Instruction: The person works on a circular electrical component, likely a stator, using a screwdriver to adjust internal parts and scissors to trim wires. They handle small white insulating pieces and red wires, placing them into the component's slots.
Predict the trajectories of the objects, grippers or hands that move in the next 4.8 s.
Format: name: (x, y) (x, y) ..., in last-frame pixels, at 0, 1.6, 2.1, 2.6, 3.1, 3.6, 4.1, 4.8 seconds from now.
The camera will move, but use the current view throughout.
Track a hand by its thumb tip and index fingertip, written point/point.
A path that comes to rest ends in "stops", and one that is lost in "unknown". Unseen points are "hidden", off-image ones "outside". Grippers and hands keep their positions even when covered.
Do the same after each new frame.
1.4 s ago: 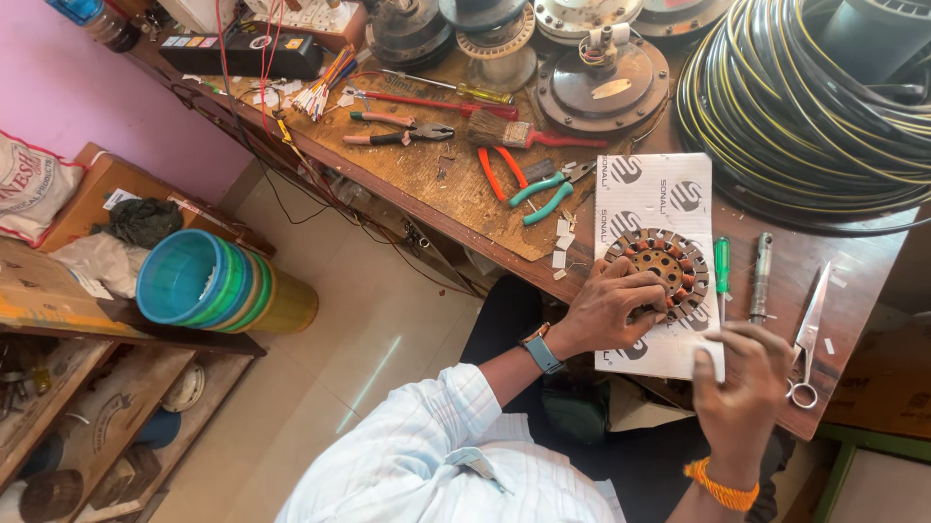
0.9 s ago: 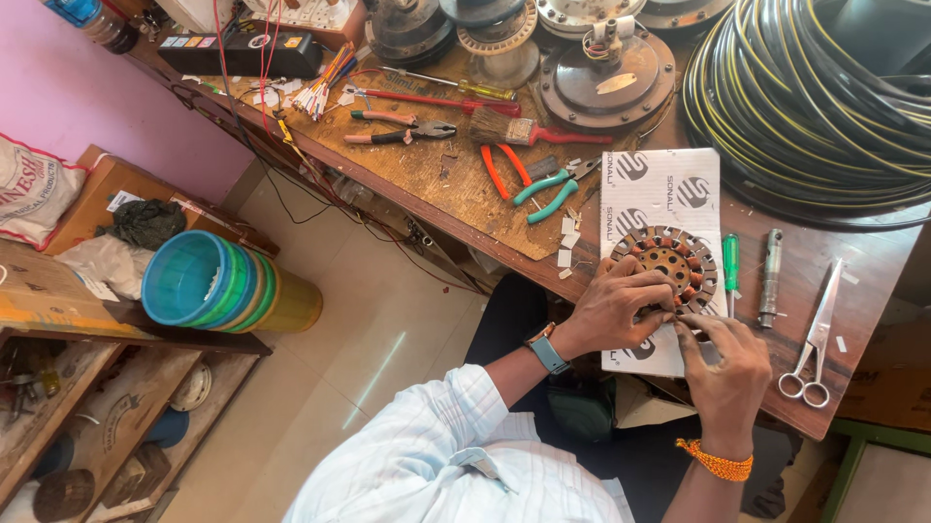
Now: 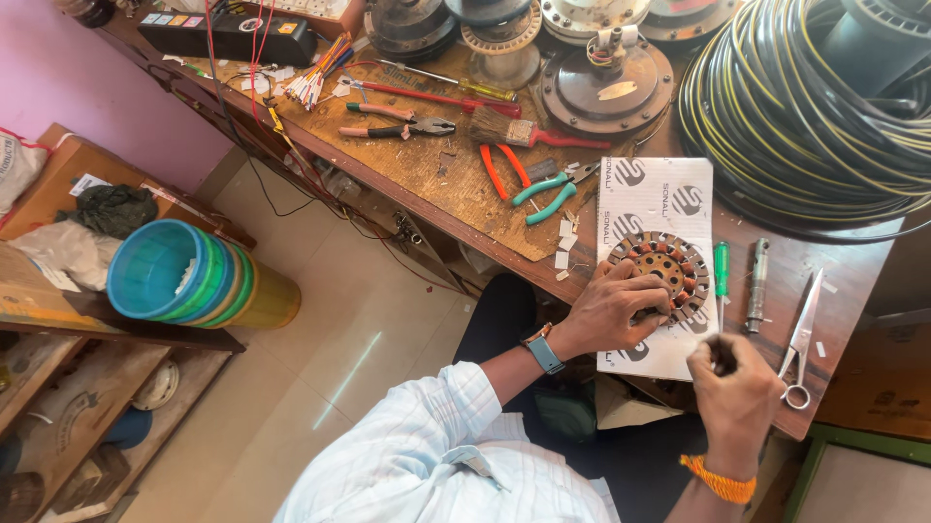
right hand: (704, 345)/(713, 341) outside (775, 413)/(779, 409) (686, 352)/(689, 342) (692, 355)/(696, 345) (684, 362)/(686, 352) (707, 341)/(694, 328) (664, 349)/(677, 338)

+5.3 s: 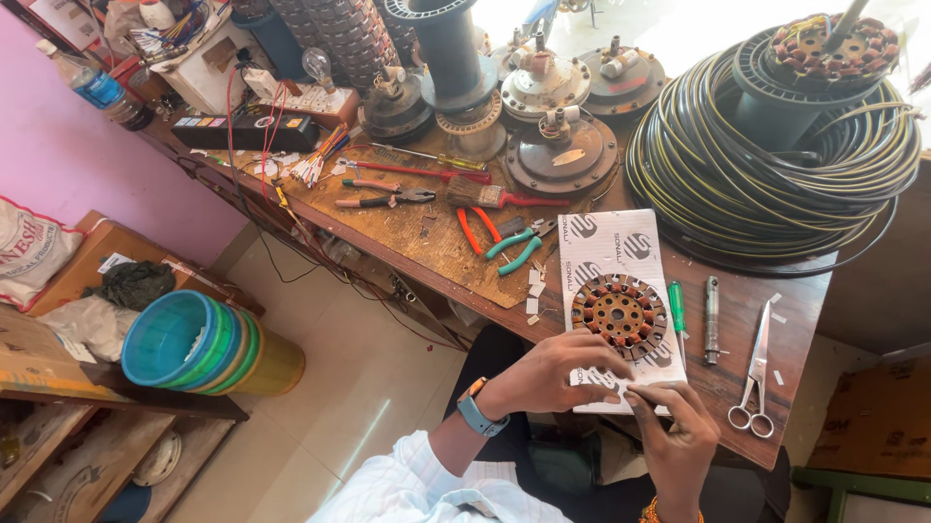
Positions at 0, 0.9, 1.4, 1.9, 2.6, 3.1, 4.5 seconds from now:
round stator with copper coils: (618, 315) (618, 315) (657, 339) (674, 346) (668, 348) (676, 353) (680, 356)
flat white SONALI cardboard box: (620, 308) (620, 308) (647, 357) (658, 371) (647, 364) (653, 366) (662, 370)
left hand: (614, 401)/(623, 376) (630, 393)/(634, 374) (641, 360)/(637, 349) (628, 378)/(638, 339) (618, 335)/(613, 327) (616, 334)/(613, 332) (619, 338)/(618, 334)
right hand: (629, 395)/(637, 385) (643, 403)/(655, 398) (720, 415)/(727, 428) (733, 360)/(734, 367) (705, 363)/(703, 363) (708, 357)/(713, 360) (729, 367)/(729, 364)

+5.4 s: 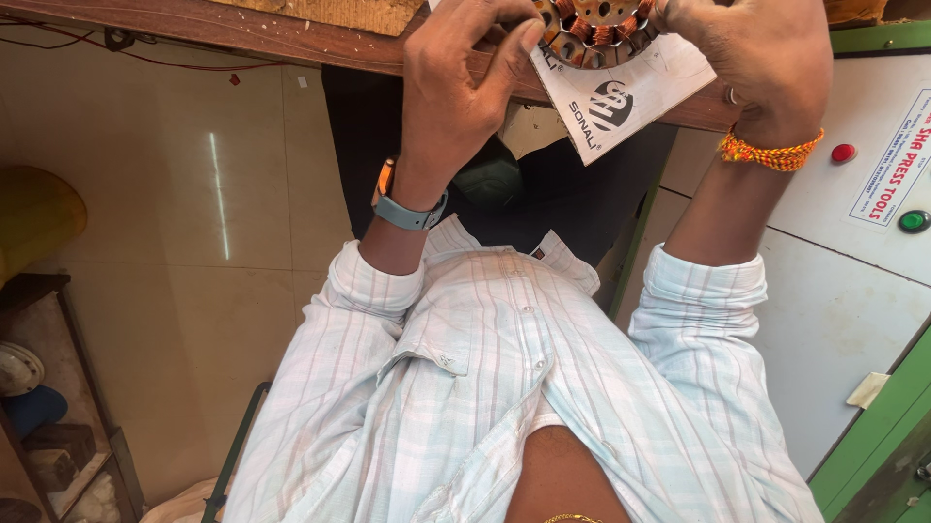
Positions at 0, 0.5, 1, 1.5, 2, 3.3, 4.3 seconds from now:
round stator with copper coils: (596, 12) (615, 19) (623, 9) (620, 5) (624, 4) outside outside
flat white SONALI cardboard box: (611, 73) (623, 79) outside stops
left hand: (542, 32)/(536, 21) (600, 42)/outside (613, 33)/(609, 10) (612, 33)/(604, 26) (612, 32)/(608, 16) (616, 32)/(607, 24) (601, 21)/(604, 7)
right hand: (671, 5)/(678, 0) (650, 14)/outside (641, 6)/(655, 14) (641, 26)/(650, 13) (678, 79)/(695, 29) (651, 56)/(682, 21) (680, 88)/(682, 67)

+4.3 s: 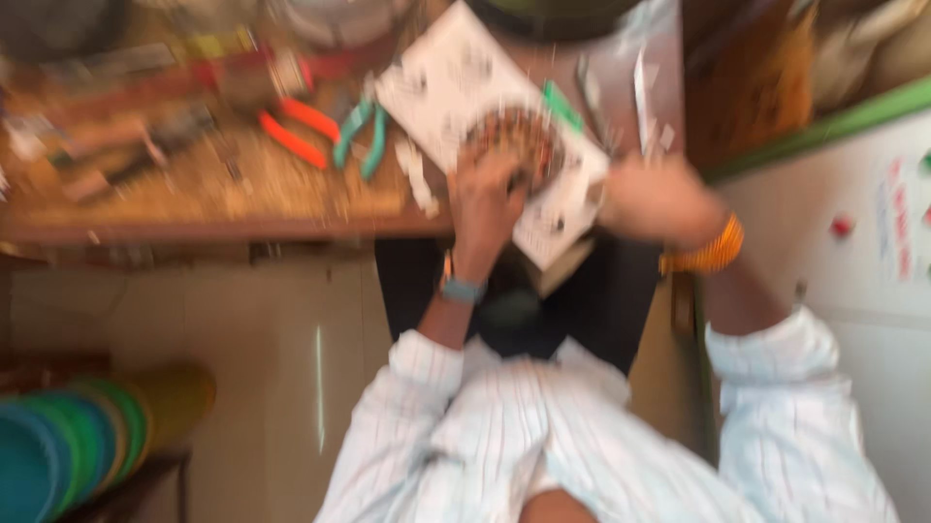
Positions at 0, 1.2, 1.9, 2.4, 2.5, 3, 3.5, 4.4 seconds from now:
left hand: (530, 184)/(528, 177) (530, 178)/(522, 163) (519, 176)/(516, 160) (516, 177)/(512, 164) (516, 178)/(512, 165) (516, 178)/(512, 168) (519, 179)/(517, 164) (524, 171)/(516, 161)
right hand: (598, 210)/(598, 198) (548, 203)/(527, 181) (537, 177)/(531, 146) (531, 172)/(532, 155) (532, 172)/(535, 154) (564, 166)/(567, 167) (547, 177)/(546, 149) (643, 142)/(638, 142)

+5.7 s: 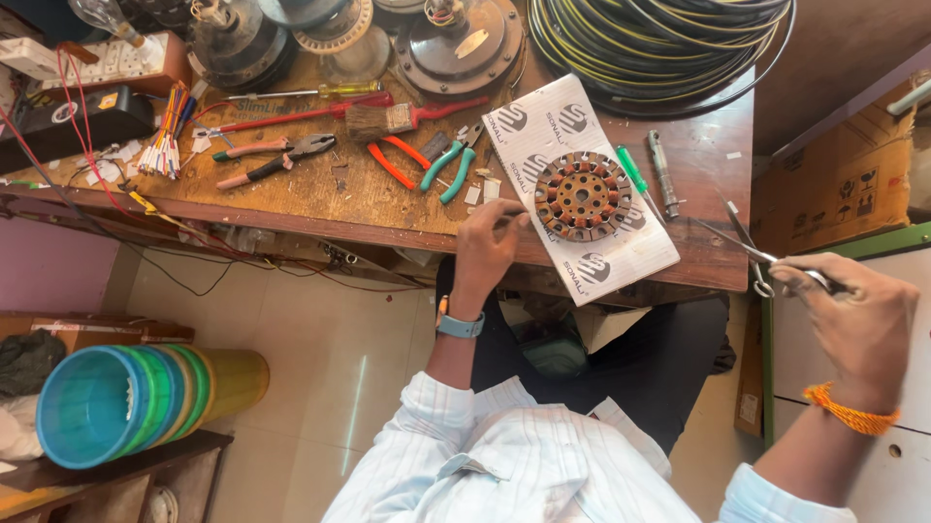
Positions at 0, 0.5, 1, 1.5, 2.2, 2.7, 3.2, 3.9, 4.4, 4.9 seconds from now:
steel scissors: (756, 254) (747, 348) (740, 413) (679, 379) (586, 297) (590, 295) (595, 292) stops
left hand: (526, 217)/(521, 208) (543, 267)/(539, 260) (580, 268)/(579, 258) (533, 272)/(531, 268) (553, 285)/(555, 286) (548, 287)/(559, 290) stops
right hand: (787, 274)/(799, 267) (892, 385)/(877, 379) (774, 396)/(762, 377) (663, 360)/(664, 350) (570, 291)/(573, 285) (570, 290)/(575, 286) (572, 287)/(576, 286) stops

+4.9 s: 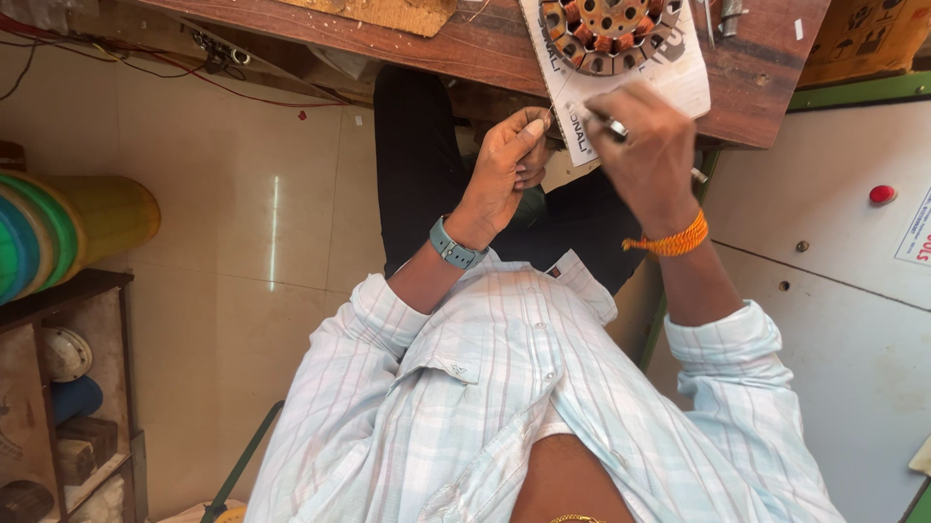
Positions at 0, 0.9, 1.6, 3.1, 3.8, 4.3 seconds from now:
flat white SONALI cardboard box: (615, 55) (617, 55) outside stops
steel scissors: (612, 126) (664, 133) (624, 149) (643, 130) (640, 139) (644, 141)
left hand: (539, 123)/(553, 129) (558, 53)/(551, 21) (586, 125)/(606, 128) (574, 127)/(582, 141) stops
right hand: (584, 123)/(586, 115) (638, 123)/(651, 124) (595, 144)/(610, 142) (618, 125)/(616, 107) stops

